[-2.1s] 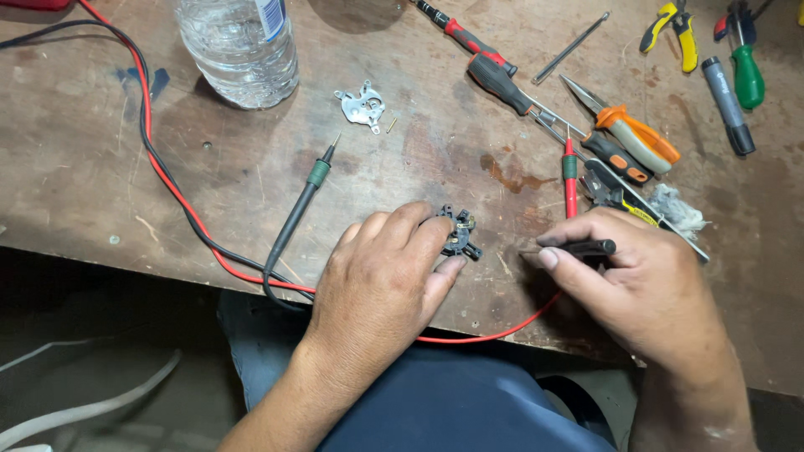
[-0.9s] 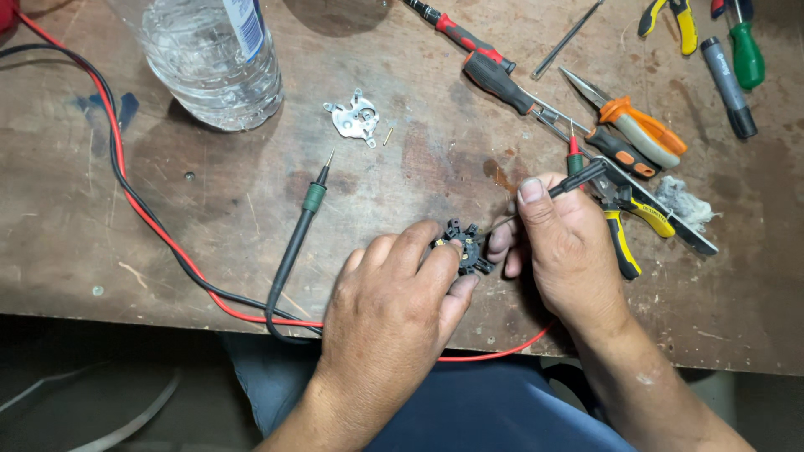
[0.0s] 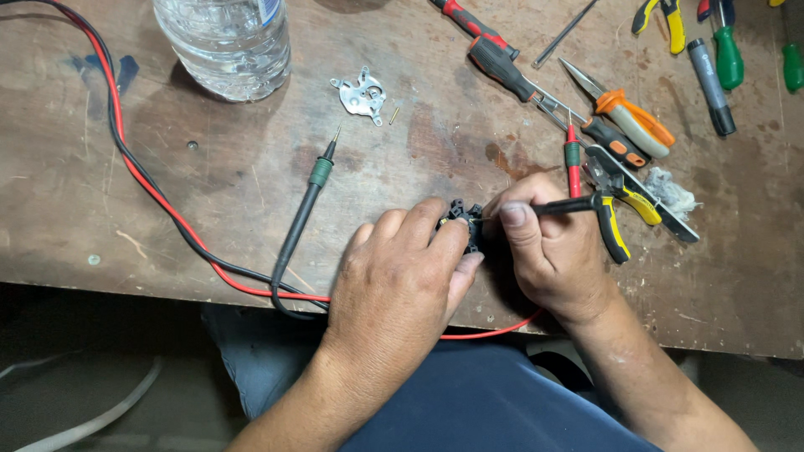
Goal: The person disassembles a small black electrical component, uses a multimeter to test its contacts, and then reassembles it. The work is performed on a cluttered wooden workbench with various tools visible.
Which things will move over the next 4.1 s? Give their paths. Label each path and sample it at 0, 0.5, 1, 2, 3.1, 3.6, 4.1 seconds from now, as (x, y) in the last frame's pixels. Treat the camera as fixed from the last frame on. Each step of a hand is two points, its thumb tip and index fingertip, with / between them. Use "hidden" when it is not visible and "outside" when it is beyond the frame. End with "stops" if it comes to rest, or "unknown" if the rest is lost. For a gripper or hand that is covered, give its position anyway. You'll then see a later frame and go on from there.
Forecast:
small black screwdriver: (538, 210) (551, 186) (552, 189) (549, 188) (549, 188) (548, 188) (546, 202)
right hand: (508, 203)/(495, 219) (533, 171)/(514, 202) (531, 177)/(511, 204) (530, 175)/(509, 204) (531, 175)/(510, 203) (528, 173)/(507, 202) (523, 185)/(501, 215)

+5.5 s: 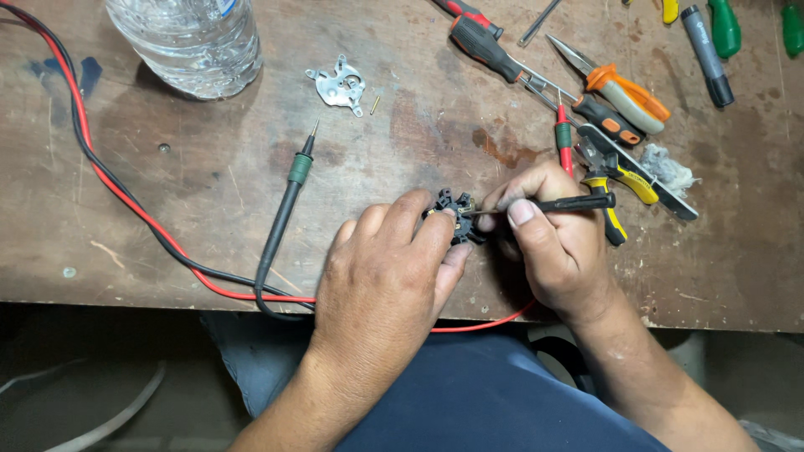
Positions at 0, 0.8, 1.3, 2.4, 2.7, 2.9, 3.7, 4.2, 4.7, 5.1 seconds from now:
small black screwdriver: (540, 206) (543, 199) (539, 198) (540, 186) (529, 216) (532, 213) (471, 97) (455, 102) stops
black multimeter probe: (293, 190) (293, 190) (293, 190) (293, 190) (293, 190) (293, 190) (293, 190) (294, 194) (268, 171) (326, 266)
red multimeter probe: (564, 146) (564, 146) (564, 146) (564, 146) (564, 146) (564, 146) (564, 146) (564, 146) (564, 146) (600, 160)
left hand: (463, 258)/(443, 233) (464, 258)/(442, 237) (465, 256)/(445, 231) (464, 260)/(447, 230) (466, 255)/(444, 229) (465, 256)/(444, 235) (454, 253)/(436, 195) (303, 261)/(278, 228) (294, 193)/(270, 139) (341, 267)/(358, 232)
right hand: (516, 204)/(503, 209) (519, 194)/(506, 203) (513, 193)/(496, 209) (513, 179)/(496, 203) (504, 209)/(483, 214) (508, 207)/(484, 212) (468, 123)/(497, 124) (624, 168)/(621, 159) (584, 186)/(579, 158) (563, 173)/(544, 153)

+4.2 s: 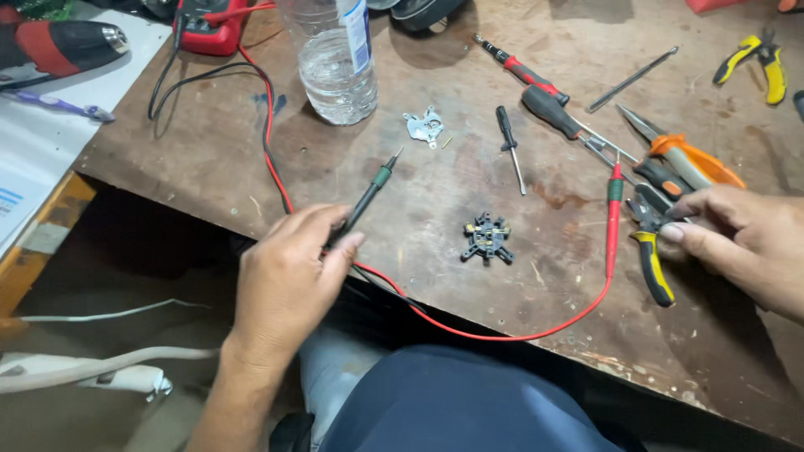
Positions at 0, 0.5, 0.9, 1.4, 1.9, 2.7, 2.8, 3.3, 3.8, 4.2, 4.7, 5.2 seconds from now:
black multimeter probe: (367, 198) (356, 184) (375, 254) (386, 275) (412, 304) (412, 293) (416, 287) (421, 274) (430, 284) (437, 277) (453, 289) (434, 282)
red multimeter probe: (614, 211) (614, 211) (601, 199) (608, 252) (561, 299) (557, 302) (557, 299) (555, 297) (550, 292) (539, 281) (541, 275) (552, 281)
left hand: (356, 238)/(345, 211) (365, 195)/(359, 158) (377, 243)/(396, 225) (394, 273)/(387, 239) (456, 272)/(461, 246) (451, 263)/(451, 236) (454, 256)/(454, 235) (454, 246)/(455, 235) (459, 256)/(462, 236) (458, 247)/(465, 227) (457, 269)/(473, 235) (472, 248)/(472, 232)
right hand: (671, 229)/(673, 222) (619, 237)/(620, 213) (603, 224)/(591, 206) (577, 284)/(605, 258) (543, 306)/(540, 274) (543, 302)/(537, 277) (543, 303)/(539, 276) (545, 304)/(544, 280) (546, 303)/(543, 282) (543, 301)/(539, 279) stops

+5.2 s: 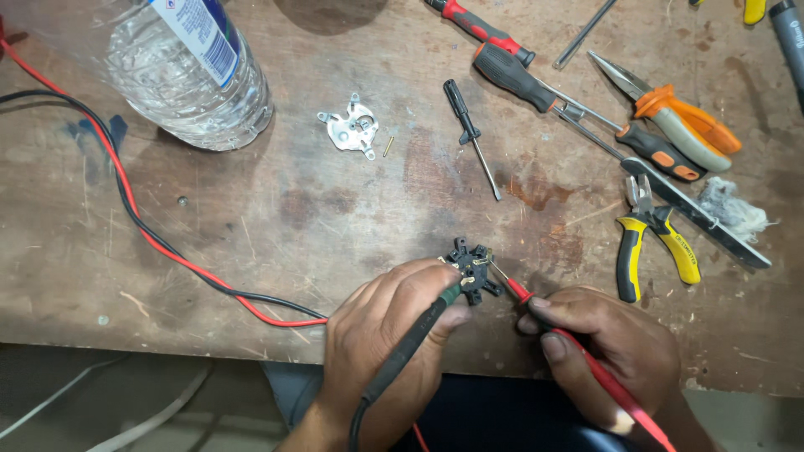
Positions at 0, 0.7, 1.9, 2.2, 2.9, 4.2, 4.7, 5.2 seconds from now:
black multimeter probe: (415, 336) (420, 336) (418, 330) (418, 333) (419, 331) (428, 329) (442, 322) (442, 324)
red multimeter probe: (574, 345) (577, 344) (570, 347) (572, 349) (571, 349) (577, 342) (578, 359) (592, 337)
left hand: (461, 306)/(454, 277) (464, 303)/(459, 281) (472, 310)/(465, 278) (474, 310)/(466, 281) (472, 306)/(464, 281) (475, 309)/(463, 285) stops
right hand: (549, 339)/(535, 312) (549, 340)/(534, 312) (542, 345)/(524, 312) (544, 347)/(523, 314) (544, 350)/(524, 315) (549, 333)/(534, 295) (558, 354)/(532, 320) (575, 330)/(548, 307)

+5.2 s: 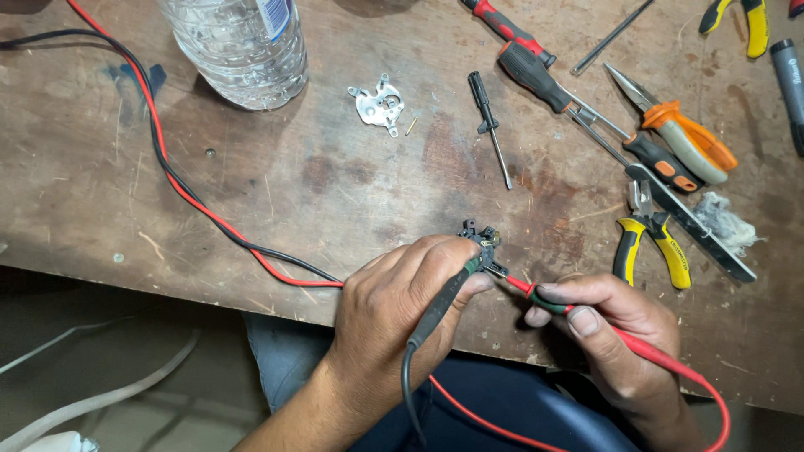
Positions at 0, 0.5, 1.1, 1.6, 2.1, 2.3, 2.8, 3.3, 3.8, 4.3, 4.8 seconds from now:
black round electrical component: (482, 247) (482, 247) (482, 247) (482, 247) (482, 247) (482, 247) (482, 247) (488, 266) (491, 275) stops
small black screwdriver: (491, 129) (491, 129) (491, 129) (491, 129) (491, 129) (491, 129) (491, 129) (491, 123) (598, 264) (600, 289) (580, 271)
black multimeter probe: (445, 298) (435, 303) (420, 307) (443, 305) (430, 299) (400, 298) (356, 176) (370, 193) stops
red multimeter probe: (588, 320) (589, 319) (596, 321) (595, 321) (590, 320) (607, 306) (558, 225) (564, 221) stops
left hand: (484, 281)/(472, 256) (484, 277)/(475, 256) (480, 275)/(474, 251) (497, 282)/(492, 250) (489, 275)/(488, 248) (430, 263)/(446, 231) (393, 244)/(407, 194) (469, 294)/(502, 218) (480, 291)/(493, 252) (486, 290)/(488, 259) (485, 290)/(474, 266)
right hand: (571, 316)/(547, 294) (564, 310)/(537, 296) (557, 309)/(531, 299) (556, 310)/(533, 301) (558, 313)/(532, 299) (579, 318)/(575, 297) (574, 264)/(547, 217) (479, 100)/(489, 78) (589, 279)/(617, 250) (581, 294)/(570, 274) (563, 273)/(547, 257)

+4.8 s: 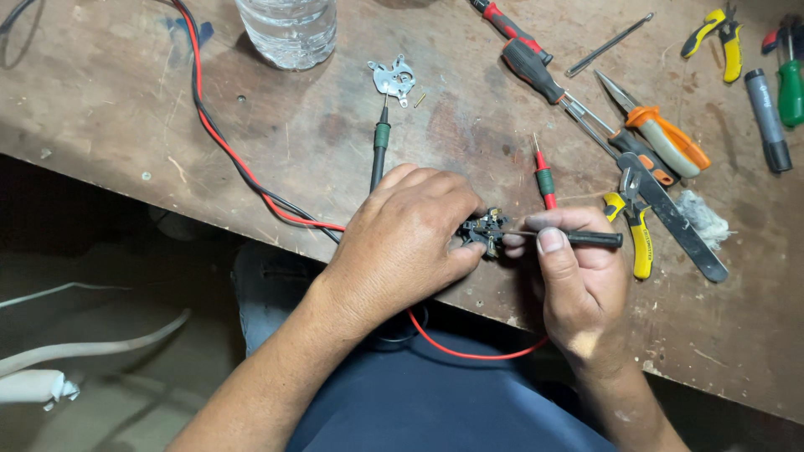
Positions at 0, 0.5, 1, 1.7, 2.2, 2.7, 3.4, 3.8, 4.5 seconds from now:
black round electrical component: (484, 232) (486, 234) (486, 231) (487, 232) (486, 233) (485, 232) (484, 230) (489, 196) (483, 200)
small black screwdriver: (563, 236) (561, 240) (556, 244) (559, 236) (561, 240) (559, 240) (561, 238) (566, 176) (546, 150)
left hand: (476, 245)/(468, 221) (478, 245)/(467, 224) (480, 239)/(466, 228) (482, 239)/(470, 223) (481, 240)/(470, 222) (484, 239)/(472, 222) (483, 242)/(476, 218) (479, 200)/(481, 179) (478, 160)/(494, 218)
right hand: (547, 233)/(534, 222) (547, 236)/(535, 228) (541, 241)/(536, 236) (552, 233)/(543, 229) (552, 238)/(543, 232) (545, 239)/(540, 234) (548, 237)/(540, 231) (545, 197)/(577, 213) (499, 210)/(492, 182)

